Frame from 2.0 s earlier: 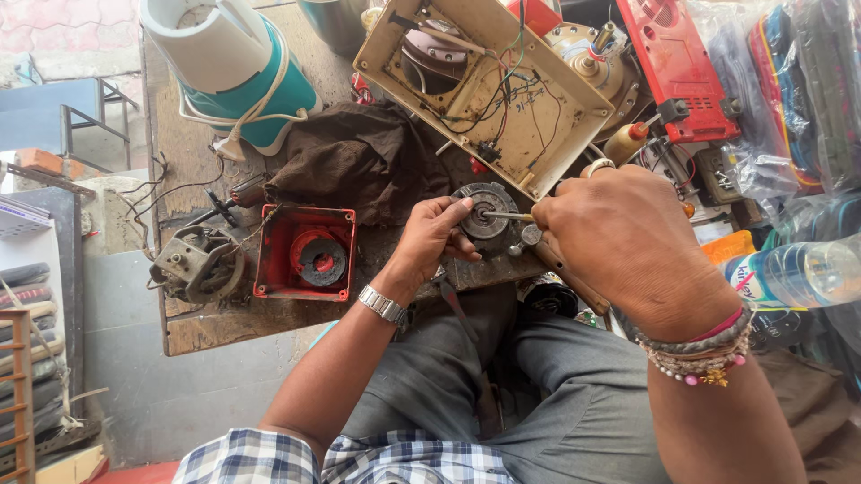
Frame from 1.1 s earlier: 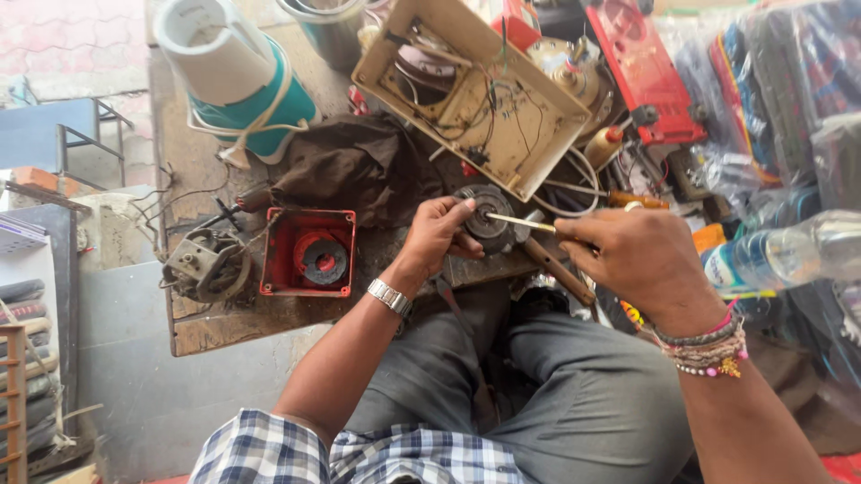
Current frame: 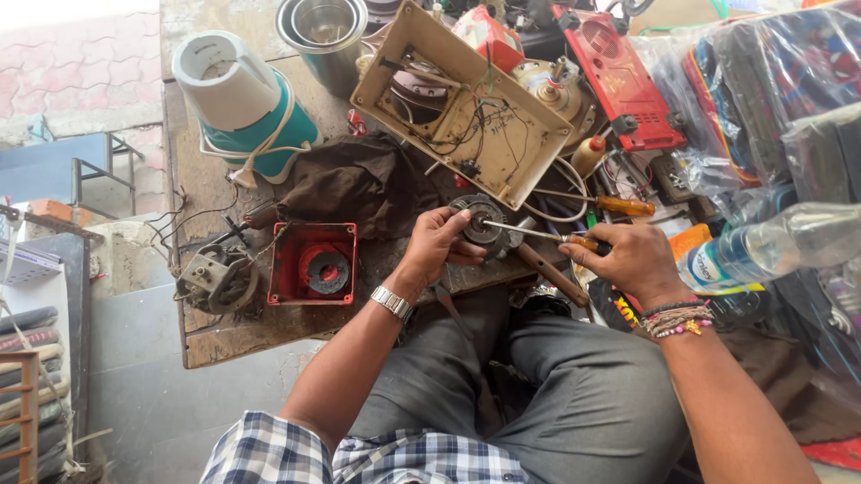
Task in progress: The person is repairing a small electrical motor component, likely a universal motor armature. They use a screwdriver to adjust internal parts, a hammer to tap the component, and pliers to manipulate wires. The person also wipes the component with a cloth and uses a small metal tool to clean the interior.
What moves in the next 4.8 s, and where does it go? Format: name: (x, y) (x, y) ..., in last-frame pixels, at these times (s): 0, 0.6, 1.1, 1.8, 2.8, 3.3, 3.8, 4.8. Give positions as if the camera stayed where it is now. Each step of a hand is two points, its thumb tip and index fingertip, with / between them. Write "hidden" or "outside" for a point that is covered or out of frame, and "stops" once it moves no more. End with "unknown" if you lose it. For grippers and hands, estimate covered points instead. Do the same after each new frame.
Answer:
round dark metal motor: (480, 226) (485, 222) (484, 221) (477, 219) (479, 223) (457, 202) (474, 211) (471, 206)
screwdriver with black and orange handle: (568, 239) (494, 171) (498, 172) (522, 150) (558, 146) (592, 184) (610, 232) (551, 211)
left hand: (464, 211)/(474, 219) (467, 203)/(479, 216) (509, 252)/(457, 199) (494, 233)/(464, 194) (496, 239)/(466, 193) (462, 205)/(438, 183) (446, 200)/(483, 198) (443, 196)/(484, 198)
right hand: (562, 251)/(589, 243) (480, 154)/(501, 108) (484, 174)/(497, 105) (520, 121)/(550, 80) (568, 124)/(608, 90) (570, 186)/(610, 147) (619, 232)/(648, 216) (558, 226)/(596, 187)

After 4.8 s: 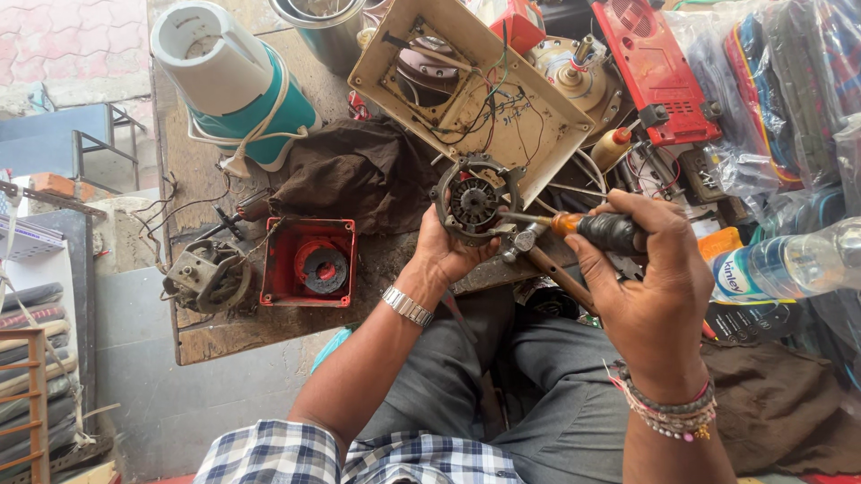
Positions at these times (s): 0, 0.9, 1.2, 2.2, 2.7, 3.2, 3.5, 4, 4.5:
round dark metal motor: (475, 200) (491, 214) stops
screwdriver with black and orange handle: (562, 223) (577, 215) (562, 211) (553, 204) (548, 202) (528, 202) (529, 194) (522, 192) (522, 189)
left hand: (445, 189)/(489, 192) (512, 234)/(464, 181) (480, 218)/(445, 197) (480, 217)/(500, 228) stops
right hand: (569, 239)/(616, 199) (591, 219)/(655, 179) (565, 219)/(631, 179) (539, 206)/(600, 152) (531, 203)/(586, 151) (533, 172)/(544, 166) (552, 150)/(544, 156) (538, 155)/(537, 159) (542, 149)/(539, 126)

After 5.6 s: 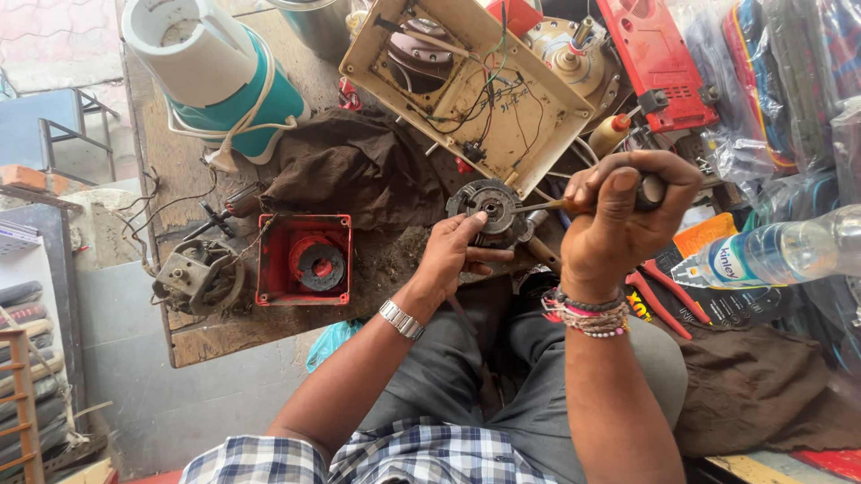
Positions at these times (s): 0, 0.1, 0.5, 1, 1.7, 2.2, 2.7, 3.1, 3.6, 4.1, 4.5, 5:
screwdriver with black and orange handle: (568, 203) (562, 205) (556, 208) (554, 207) (516, 197) (534, 180) (512, 191) (535, 201) (555, 198) (542, 201) (524, 204) (519, 198)
right hand: (624, 174)/(635, 170) (620, 171)/(629, 171) (606, 170)/(621, 173) (595, 172)/(612, 170) (542, 151)/(520, 179) (524, 175)/(507, 192) (504, 154)/(526, 142) (534, 190)/(601, 127) (551, 186)/(621, 142) (530, 192)/(591, 141) (561, 178)/(538, 184) (529, 169)/(542, 149)

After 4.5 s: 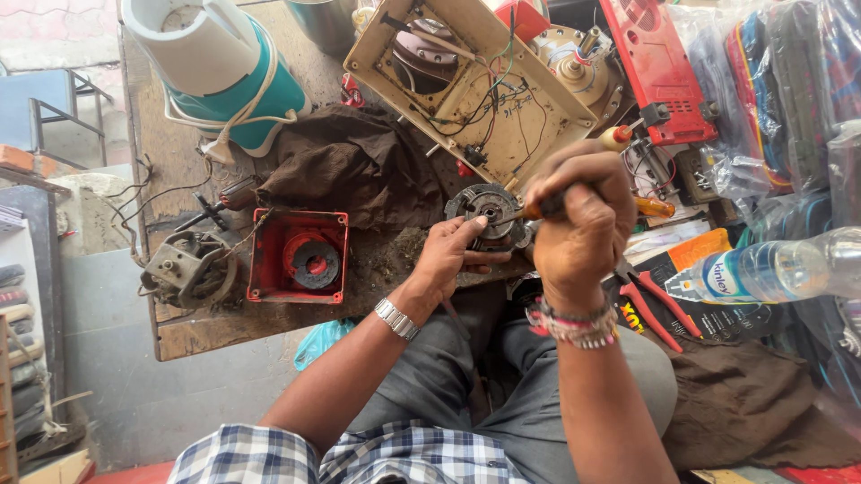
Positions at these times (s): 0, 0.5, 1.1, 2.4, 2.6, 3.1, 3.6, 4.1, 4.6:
screwdriver with black and orange handle: (531, 210) (527, 204) (531, 204) (534, 201) (523, 198) (522, 204) (521, 211) (532, 192) (566, 207)
right hand: (570, 185)/(546, 190) (539, 175)/(551, 155) (563, 159)/(556, 170) (534, 187)/(518, 198) (500, 163)/(527, 154) (511, 198)/(542, 159) (510, 220)/(498, 174) (521, 175)/(560, 117) (558, 198)/(637, 160)

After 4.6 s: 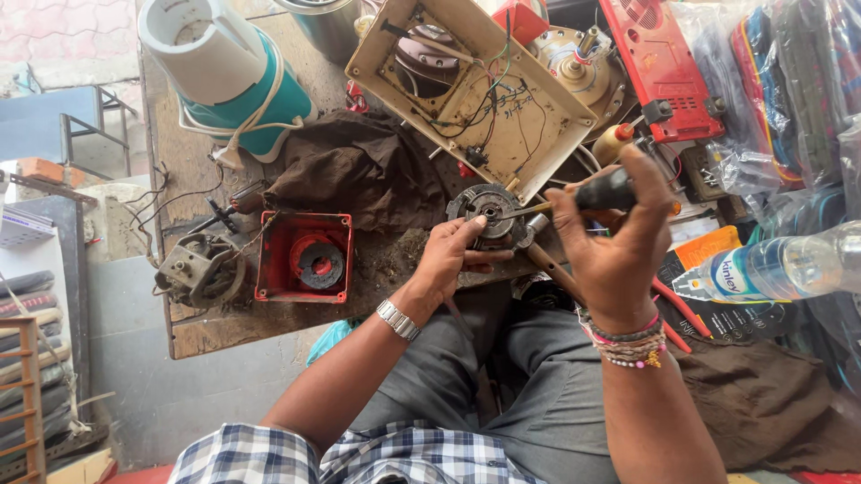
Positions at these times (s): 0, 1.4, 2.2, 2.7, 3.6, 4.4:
screwdriver with black and orange handle: (558, 203) hidden (555, 202) (540, 203) (536, 205) (518, 197)
right hand: (551, 194)/(627, 154) (508, 213)/(514, 183) (547, 194)/(615, 141) (530, 199)/(589, 145) (528, 199)/(580, 156) (518, 224)/(514, 154)

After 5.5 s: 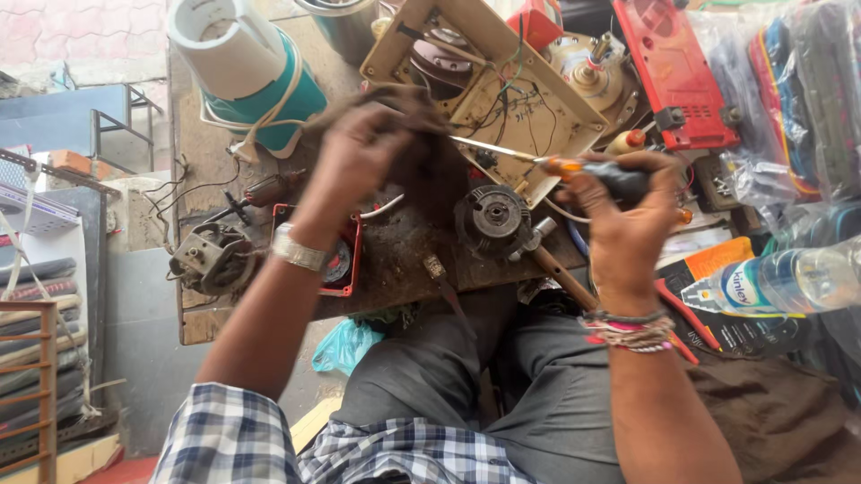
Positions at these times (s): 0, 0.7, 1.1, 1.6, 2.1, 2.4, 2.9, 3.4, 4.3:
screwdriver with black and orange handle: (558, 165) (559, 157) (614, 164) (552, 216) (544, 217) (541, 217) (533, 199) (537, 199) (542, 198)
dark brown rag: (414, 145) (410, 152) (344, 166) stops
left hand: (406, 139)/(408, 129) (399, 107)/(401, 97) (428, 203)/(420, 177) (475, 217)/(481, 234) (474, 217)/(492, 230) stops
right hand: (578, 174)/(620, 160) (593, 169)/(609, 156) (660, 163)/(709, 145) (554, 211)/(618, 179) (544, 212)/(610, 181) (537, 213)/(602, 183) (521, 211)/(576, 179) (499, 209)/(515, 182) (538, 200)/(604, 145)

